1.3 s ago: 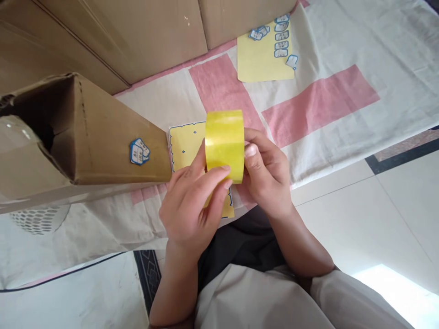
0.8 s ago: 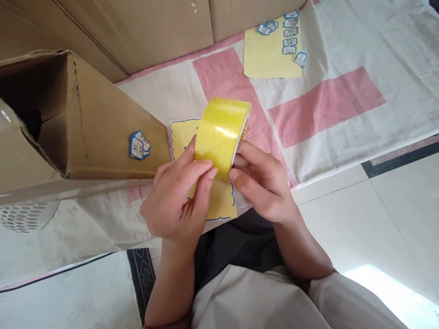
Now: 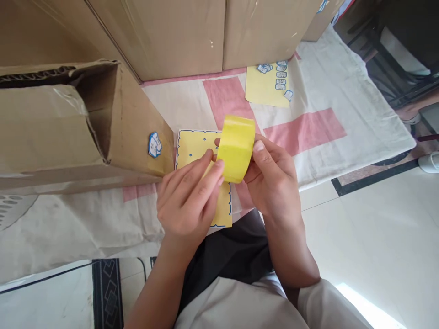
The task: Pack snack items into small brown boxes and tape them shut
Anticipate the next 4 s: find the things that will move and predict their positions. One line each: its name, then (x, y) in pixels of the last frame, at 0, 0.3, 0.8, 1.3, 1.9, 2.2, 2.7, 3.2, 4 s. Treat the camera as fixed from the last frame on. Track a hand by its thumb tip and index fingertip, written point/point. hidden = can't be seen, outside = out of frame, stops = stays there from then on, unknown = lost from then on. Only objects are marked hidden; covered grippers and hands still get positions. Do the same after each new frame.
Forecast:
yellow packing tape roll: (236, 149) (236, 152) (222, 171) (227, 177) hidden hidden hidden hidden hidden
left hand: (217, 181)/(229, 162) (228, 180)/(219, 159) (220, 176)/(221, 189) (233, 200)/(239, 174) unknown
right hand: (266, 133)/(233, 140) (275, 129)/(230, 139) (235, 188)/(221, 167) (257, 166)/(226, 167) unknown

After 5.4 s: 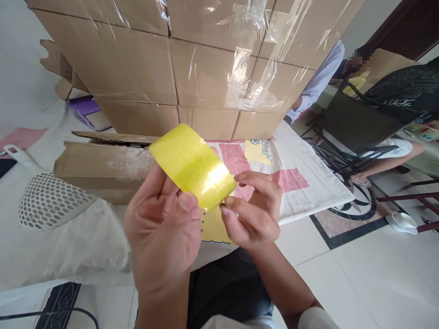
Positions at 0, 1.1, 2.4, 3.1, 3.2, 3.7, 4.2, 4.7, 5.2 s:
yellow packing tape roll: (193, 167) (231, 171) (227, 167) (222, 171) (225, 171) (228, 174) (235, 179) (232, 176) (233, 180)
left hand: (199, 188)/(194, 160) (232, 177)/(239, 164) unknown
right hand: (230, 205)/(225, 206) (232, 202)/(249, 184) (256, 195)/(250, 194) (247, 196)/(241, 198) (248, 198)/(243, 200) (247, 198)/(242, 201) (245, 200)/(241, 201) (248, 195)/(246, 195) (258, 195)/(253, 193)

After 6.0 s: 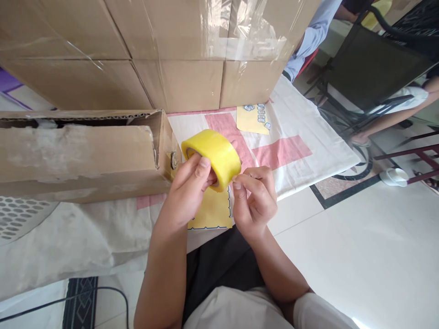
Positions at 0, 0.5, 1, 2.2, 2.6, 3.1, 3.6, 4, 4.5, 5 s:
yellow packing tape roll: (211, 159) (205, 155) (204, 154) (177, 205) (216, 186) (237, 185) (239, 180) (236, 183) (227, 174) (232, 168)
left hand: (209, 154)/(218, 164) (200, 146)/(208, 159) (186, 135)/(202, 146) (159, 181)/(202, 159) (180, 170)/(206, 153) (231, 194)/(253, 167) (250, 212)/(258, 171) (245, 213)/(248, 173) (233, 190)/(237, 166) (218, 159)/(228, 159)
right hand: (239, 181)/(232, 182) (234, 182)/(227, 184) (232, 186)/(226, 188) (223, 226)/(240, 203) (214, 228)/(241, 195) (230, 235)/(252, 191) (225, 226)/(251, 182) (229, 225)/(247, 190) (233, 211)/(243, 176) (238, 199)/(247, 162)

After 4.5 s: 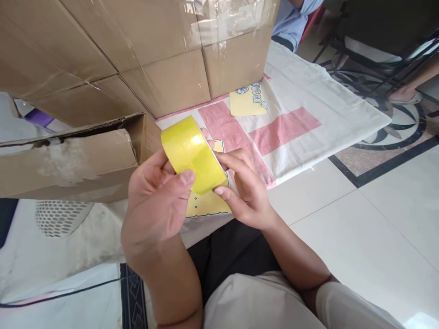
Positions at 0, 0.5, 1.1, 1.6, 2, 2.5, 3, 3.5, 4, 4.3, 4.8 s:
yellow packing tape roll: (193, 154) (207, 150) (210, 146) (211, 144) (218, 152) (211, 152) (212, 155) (212, 160) (210, 165) stops
left hand: (196, 167)/(197, 144) (191, 144)/(202, 142) (197, 144)/(198, 144) (200, 139)/(205, 140) (208, 159)/(200, 141) (208, 165)/(208, 148) (195, 166)/(200, 155) (194, 170)/(199, 156) (194, 180)/(198, 162) (192, 179)/(198, 163) (188, 178)/(195, 165)
right hand: (215, 191)/(212, 155) (221, 180)/(219, 141) (221, 182)/(216, 135) (221, 179)/(216, 134) (234, 165)/(223, 135) (225, 167)/(208, 133) (227, 169)/(209, 135) (227, 177)/(205, 144) (227, 181)/(203, 155) stops

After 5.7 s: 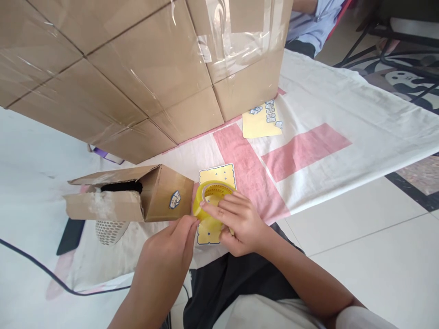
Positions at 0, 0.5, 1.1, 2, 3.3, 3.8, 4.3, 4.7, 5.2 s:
yellow packing tape roll: (214, 203) (215, 206) (216, 206) (220, 205) (222, 195) (221, 192) (221, 196) (219, 192) (220, 191)
left hand: (195, 223)/(197, 229) (189, 215)/(190, 222) (193, 222)/(196, 226) (199, 227)/(200, 225) (201, 213)/(205, 209) (205, 206)/(206, 206) (215, 210)/(214, 208) (214, 205)/(211, 205) (214, 205)/(210, 206)
right hand: (224, 225)/(200, 209) (227, 224)/(201, 209) (228, 224)/(202, 211) (232, 224)/(206, 212) (237, 215)/(216, 188) (238, 212)/(216, 186) (217, 178)/(216, 196) (211, 173)/(217, 191) (214, 174)/(217, 190)

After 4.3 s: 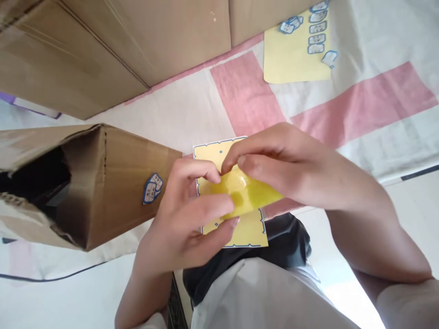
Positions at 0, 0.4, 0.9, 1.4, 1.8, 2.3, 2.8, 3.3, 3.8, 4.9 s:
yellow packing tape roll: (241, 191) (235, 183) (237, 181) (241, 188) (247, 186) (252, 191) (249, 185) (249, 196) (255, 203) (262, 209)
left hand: (229, 212)/(230, 213) (228, 206)/(222, 204) (229, 207)/(221, 206) (238, 222)/(225, 212) (240, 221)/(222, 209) (242, 225)/(228, 201) (239, 222)/(222, 200) (239, 238)/(225, 204) (240, 242)/(228, 212) (223, 216)/(231, 219)
right hand: (234, 159)/(233, 192) (219, 146)/(231, 179) (223, 147)/(231, 178) (225, 159)/(238, 177) (224, 158)/(247, 167) (226, 159)/(245, 167) (223, 156)/(244, 163) (221, 173)/(232, 184) (225, 181)/(240, 184) (228, 189)/(247, 187)

